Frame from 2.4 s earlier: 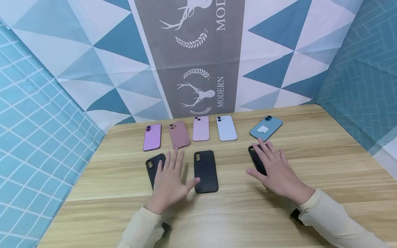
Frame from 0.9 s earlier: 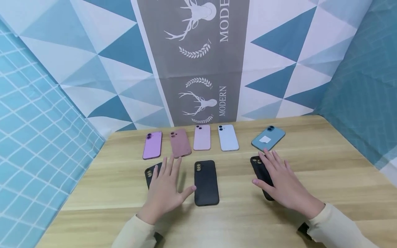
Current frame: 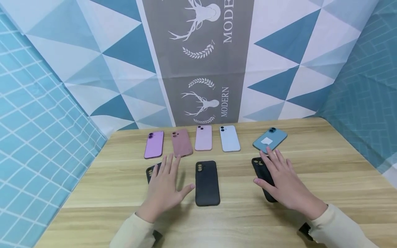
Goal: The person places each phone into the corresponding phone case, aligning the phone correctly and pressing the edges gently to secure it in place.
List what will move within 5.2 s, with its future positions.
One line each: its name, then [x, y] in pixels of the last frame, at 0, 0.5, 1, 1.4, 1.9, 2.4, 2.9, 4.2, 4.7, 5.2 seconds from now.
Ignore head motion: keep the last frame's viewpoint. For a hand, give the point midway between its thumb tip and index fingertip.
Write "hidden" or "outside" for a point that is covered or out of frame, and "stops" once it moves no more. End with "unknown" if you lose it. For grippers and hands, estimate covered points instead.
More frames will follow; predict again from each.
left hand: [183, 170] [181, 172] [180, 172] [179, 169] [178, 161] [179, 156] [182, 142] [180, 146] stops
right hand: [255, 166] [255, 167] [254, 168] [253, 165] [244, 158] [234, 152] [230, 147] [228, 145] [230, 145] [225, 147]

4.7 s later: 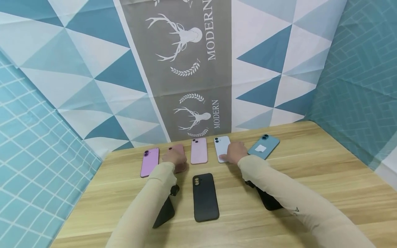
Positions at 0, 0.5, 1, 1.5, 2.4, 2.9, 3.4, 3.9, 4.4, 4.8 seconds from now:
dusty pink phone case: [178, 152] [179, 152] [180, 157] [179, 159] [175, 161] [179, 160] [182, 151] [184, 124] [179, 116] [185, 122]
pale blue phone: [223, 149] [223, 147] [224, 149] [225, 145] [216, 151] [212, 151] [211, 141] [211, 121] [212, 108] [211, 117]
left hand: [176, 162] [177, 161] [175, 160] [168, 158] [167, 158] [174, 157] [176, 147] [172, 127] [167, 121] [171, 125]
right hand: [224, 154] [219, 157] [222, 155] [227, 151] [219, 154] [216, 154] [217, 146] [218, 128] [218, 118] [217, 124]

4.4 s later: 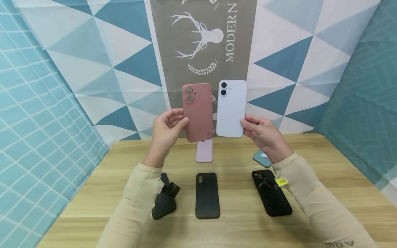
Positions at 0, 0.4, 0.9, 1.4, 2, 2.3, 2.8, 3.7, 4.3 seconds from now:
dusty pink phone case: [198, 112] [203, 118] [206, 124] [208, 126] [212, 130] [212, 133] [213, 141] [217, 145] [218, 148]
pale blue phone: [231, 108] [228, 117] [229, 121] [227, 125] [227, 133] [227, 136] hidden hidden hidden
left hand: [183, 116] [187, 121] [190, 126] [193, 128] [197, 131] [198, 132] [200, 140] [199, 142] [202, 144]
right hand: [234, 118] [231, 125] [232, 127] [227, 130] [221, 135] [220, 138] [218, 149] stops

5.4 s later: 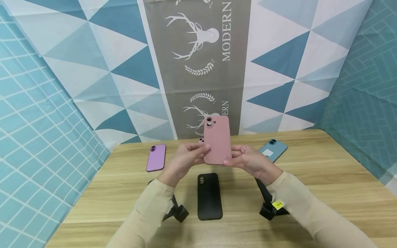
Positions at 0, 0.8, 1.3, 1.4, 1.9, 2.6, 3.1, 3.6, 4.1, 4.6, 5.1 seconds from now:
dusty pink phone case: [218, 140] [217, 140] [218, 140] [218, 140] [218, 138] [217, 145] [219, 155] [220, 163] [219, 167] [220, 167] [220, 170]
left hand: [206, 147] [207, 151] [208, 152] [208, 152] [207, 151] [206, 154] [207, 164] [208, 164] [206, 166] [208, 166] [207, 162]

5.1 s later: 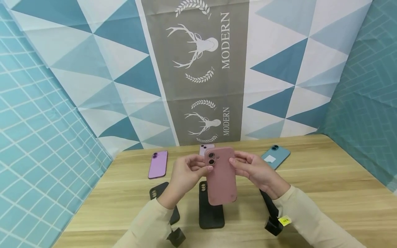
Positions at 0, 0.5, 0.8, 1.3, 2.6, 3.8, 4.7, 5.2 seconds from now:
dusty pink phone case: [221, 176] [222, 177] [221, 180] [220, 182] [224, 171] [222, 163] [239, 157] [241, 157]
left hand: [207, 167] [208, 172] [209, 174] [208, 170] [206, 152] [212, 169] [193, 181] [191, 187]
right hand: [225, 159] [225, 160] [225, 166] [223, 164] [223, 167] [222, 168] [239, 158] [243, 159]

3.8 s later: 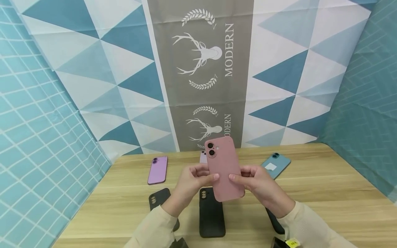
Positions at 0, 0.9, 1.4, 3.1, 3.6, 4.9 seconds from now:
dusty pink phone case: [225, 169] [240, 163] stops
left hand: [215, 174] [195, 187] [193, 192] [160, 209] [167, 206] [159, 211]
right hand: [226, 174] [240, 164] [244, 165] unknown

